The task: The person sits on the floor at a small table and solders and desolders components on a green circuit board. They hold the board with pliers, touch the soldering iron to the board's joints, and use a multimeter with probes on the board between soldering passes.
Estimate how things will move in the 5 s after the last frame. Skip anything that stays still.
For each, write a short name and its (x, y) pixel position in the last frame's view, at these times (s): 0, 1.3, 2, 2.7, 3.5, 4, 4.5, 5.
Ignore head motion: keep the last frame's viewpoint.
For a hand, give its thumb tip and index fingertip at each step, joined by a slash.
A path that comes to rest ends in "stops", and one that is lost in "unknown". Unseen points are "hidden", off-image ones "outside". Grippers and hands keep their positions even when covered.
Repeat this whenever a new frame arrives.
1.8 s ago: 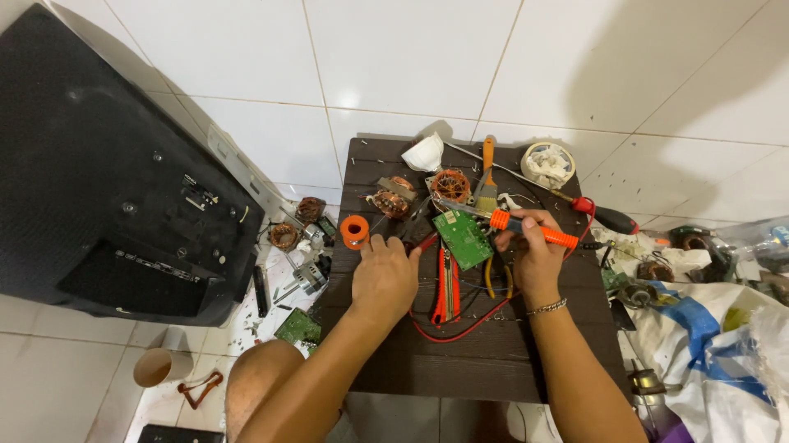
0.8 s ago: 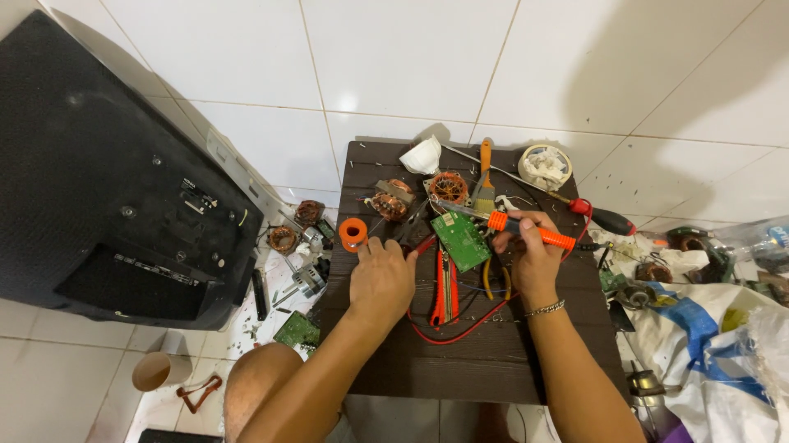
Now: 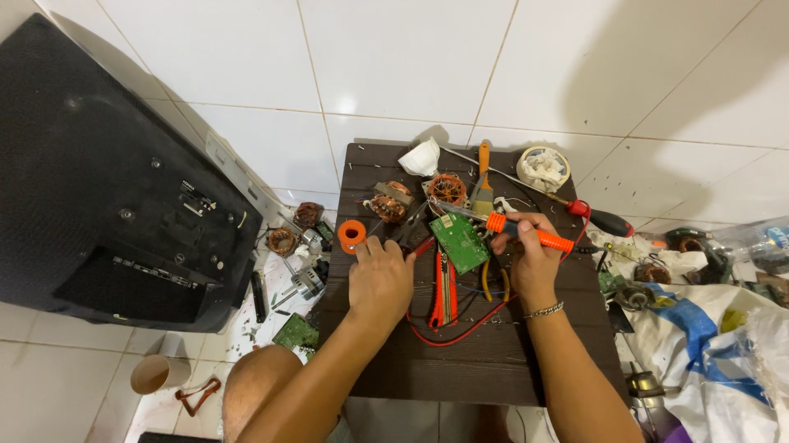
orange and black soldering iron: (510, 228) (509, 225) (562, 214) outside (586, 355) (562, 350) (578, 352) hidden
dark needle-nose pliers: (398, 237) (398, 238) (385, 236) (385, 241) (406, 239) (369, 230) (372, 243) (410, 232)
left hand: (414, 258)/(391, 263) (411, 260)/(388, 262) (407, 256)/(382, 258) (392, 261)/(369, 260) (401, 275)/(410, 266) (380, 246)/(347, 271) (380, 262)/(347, 276) (418, 245)/(391, 253)
right hand: (523, 223)/(511, 215) (523, 222)/(511, 213) (582, 205)/(566, 203) outside (598, 356)/(588, 353) (579, 348)/(550, 343) (591, 359)/(579, 361) (672, 236)/(662, 227)

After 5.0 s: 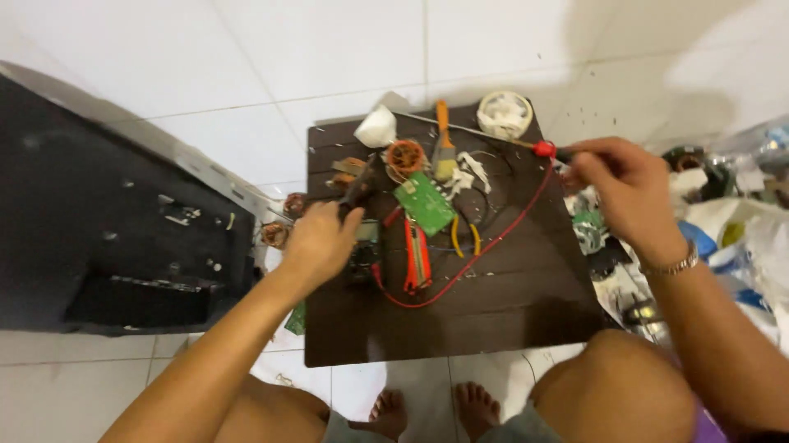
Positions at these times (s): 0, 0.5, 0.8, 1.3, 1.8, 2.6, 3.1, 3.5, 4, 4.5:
dark needle-nose pliers: (351, 199) (349, 207) (353, 200) (362, 186) (369, 180) (318, 207) (332, 209) (338, 216) (349, 226) (348, 219)
left hand: (358, 210)/(339, 223) (355, 215)/(357, 224) (362, 209)/(359, 211) (377, 207)/(362, 191) (374, 215)/(358, 188) (325, 220)/(318, 205) (336, 211)/(329, 208) (340, 219)/(332, 215) (355, 233)/(331, 225) (357, 227)/(333, 219)
right hand: (577, 157)/(568, 151) (386, 148)/(381, 151) (363, 191)/(357, 195) (367, 184)/(370, 196) (352, 174)/(357, 196) (343, 209)/(336, 212) unknown

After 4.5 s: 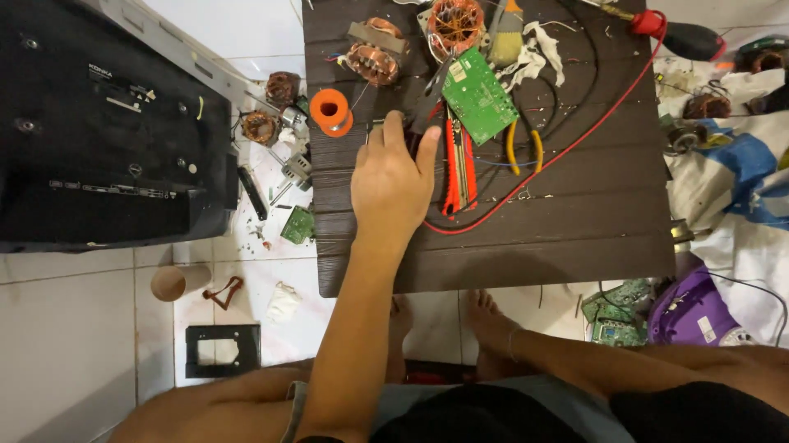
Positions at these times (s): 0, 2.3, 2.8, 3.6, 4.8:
dark needle-nose pliers: (422, 118) (408, 110) (424, 131) (447, 193) (466, 183)
left hand: (438, 132)/(396, 117) (419, 132)/(392, 115) (430, 144)/(424, 125) (406, 119)/(406, 104) (394, 128)/(397, 121)
right hand: (493, 317)/(481, 302) (477, 359)/(492, 362) (433, 221)/(425, 179) (435, 224)/(441, 223) (463, 210)/(475, 202)

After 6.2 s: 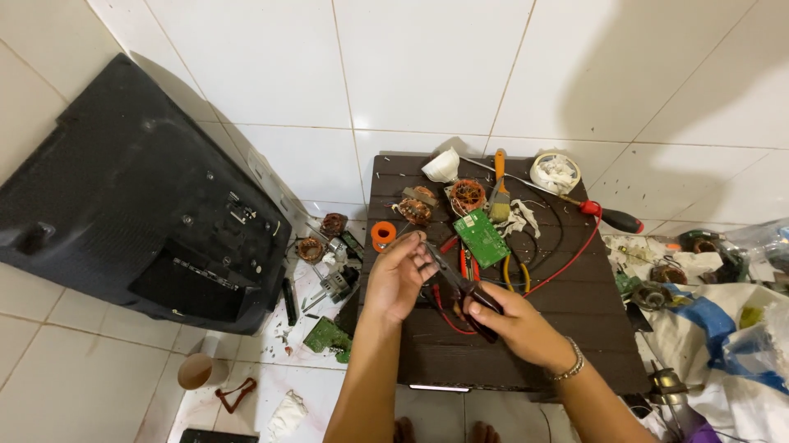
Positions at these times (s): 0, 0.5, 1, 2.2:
dark needle-nose pliers: (467, 288) (469, 285) (469, 284) (438, 294)
right hand: (468, 306)/(470, 318) (473, 300)/(474, 310) (469, 299)/(469, 311) (441, 306)/(436, 318)

